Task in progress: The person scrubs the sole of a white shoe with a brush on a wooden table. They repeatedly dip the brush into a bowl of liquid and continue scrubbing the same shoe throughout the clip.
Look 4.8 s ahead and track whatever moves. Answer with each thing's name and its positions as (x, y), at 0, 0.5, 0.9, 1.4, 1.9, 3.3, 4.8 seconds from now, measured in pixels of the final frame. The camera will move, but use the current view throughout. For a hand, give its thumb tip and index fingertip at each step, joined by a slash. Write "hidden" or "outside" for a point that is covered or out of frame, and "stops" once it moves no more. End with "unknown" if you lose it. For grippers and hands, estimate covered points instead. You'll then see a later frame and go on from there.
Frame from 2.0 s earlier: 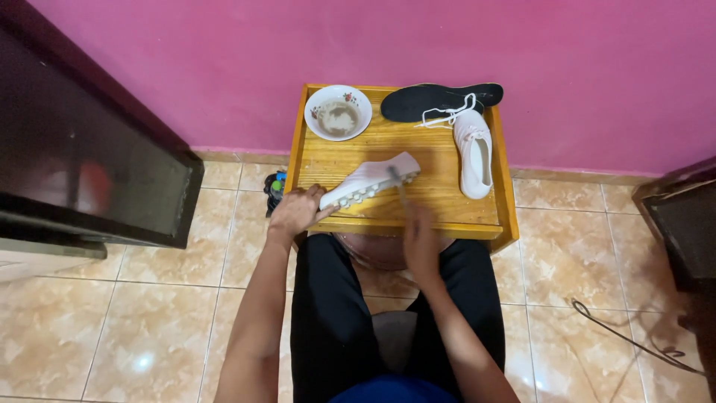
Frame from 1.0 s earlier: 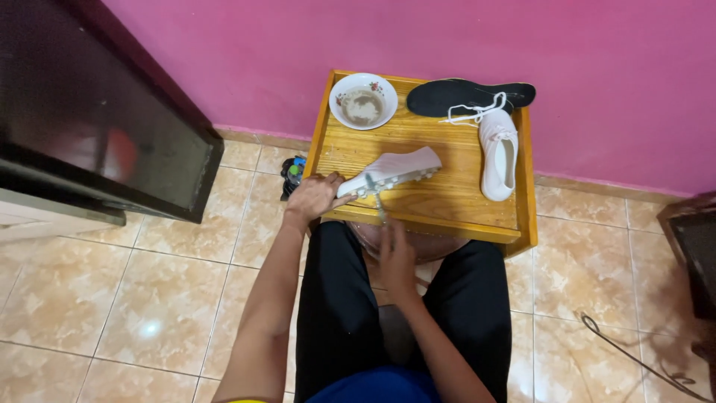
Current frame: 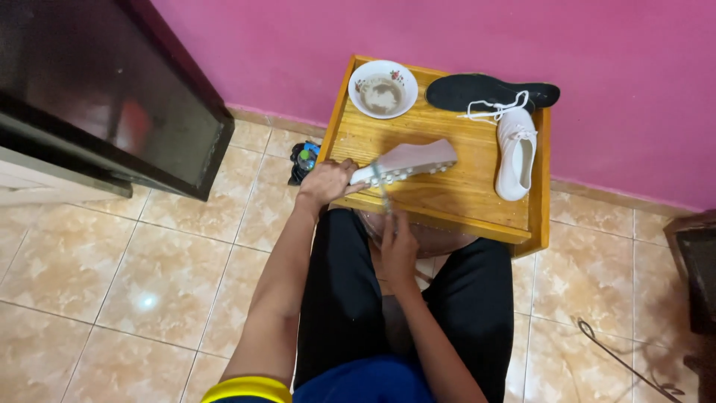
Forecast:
small toothbrush-style brush: (383, 191) (369, 195) (372, 196) (361, 204) (384, 195) (388, 190) (371, 195)
right hand: (387, 221)/(389, 211) (376, 223)/(375, 214) (379, 225)/(378, 218) (371, 233)/(370, 222) (385, 224)/(386, 217) (396, 217)/(390, 212) (379, 228)/(377, 216)

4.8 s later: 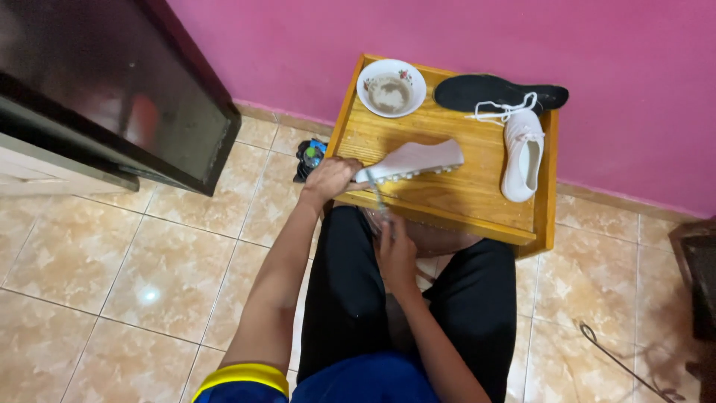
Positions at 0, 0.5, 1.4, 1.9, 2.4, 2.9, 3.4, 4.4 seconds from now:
small toothbrush-style brush: (378, 195) (404, 193) (388, 190) (371, 199) (376, 193) (424, 182) (398, 189) (443, 179)
left hand: (367, 186)/(356, 176) (369, 186)/(357, 174) (368, 186)/(354, 177) (363, 188)/(355, 179) (368, 186)/(357, 173) (370, 184)/(362, 167) (368, 185)/(362, 164) (367, 183)/(363, 162)
right hand: (385, 227)/(384, 216) (407, 219)/(407, 211) (393, 220)/(392, 207) (378, 225)/(377, 217) (383, 224)/(382, 211) (427, 209)/(427, 202) (403, 216)/(401, 208) (450, 206)/(450, 192)

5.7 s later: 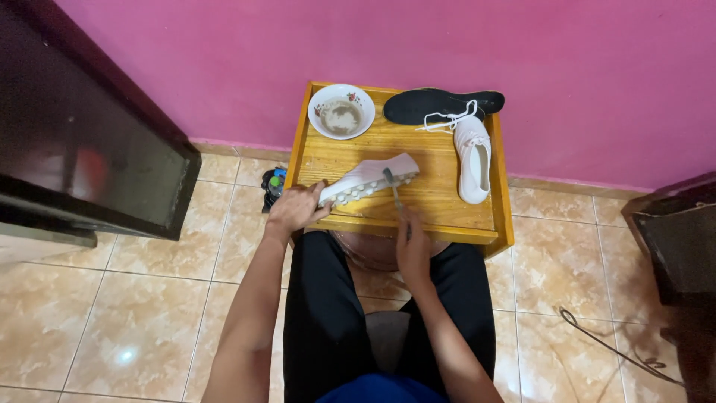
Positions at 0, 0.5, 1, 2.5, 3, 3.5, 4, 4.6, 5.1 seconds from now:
small toothbrush-style brush: (395, 193) (413, 193) (404, 194) (428, 189) (425, 193) (425, 192) (417, 191) (412, 194) (417, 191)
right hand: (402, 223)/(404, 208) (417, 221)/(423, 207) (409, 219)/(412, 210) (432, 206)/(432, 196) (428, 215)/(428, 206) (429, 215)/(429, 203) (421, 216)/(423, 203) stops

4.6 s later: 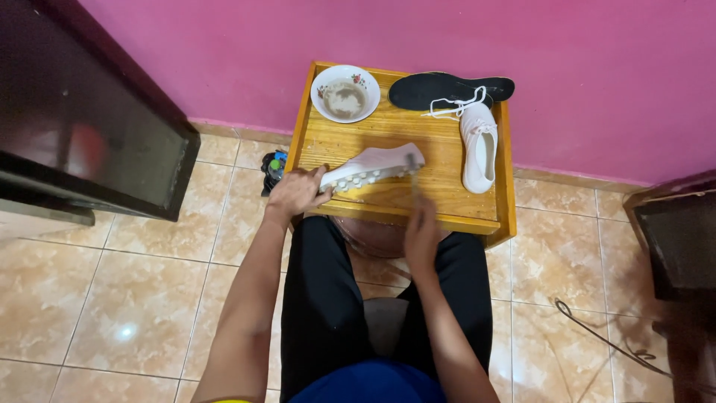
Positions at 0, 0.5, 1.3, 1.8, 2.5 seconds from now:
small toothbrush-style brush: (415, 180) (421, 178) (357, 189) (349, 200) (340, 195)
right hand: (423, 204)/(425, 190) (424, 206)/(429, 190) (365, 222)/(362, 211) (353, 223)/(350, 212) (352, 226)/(350, 215)

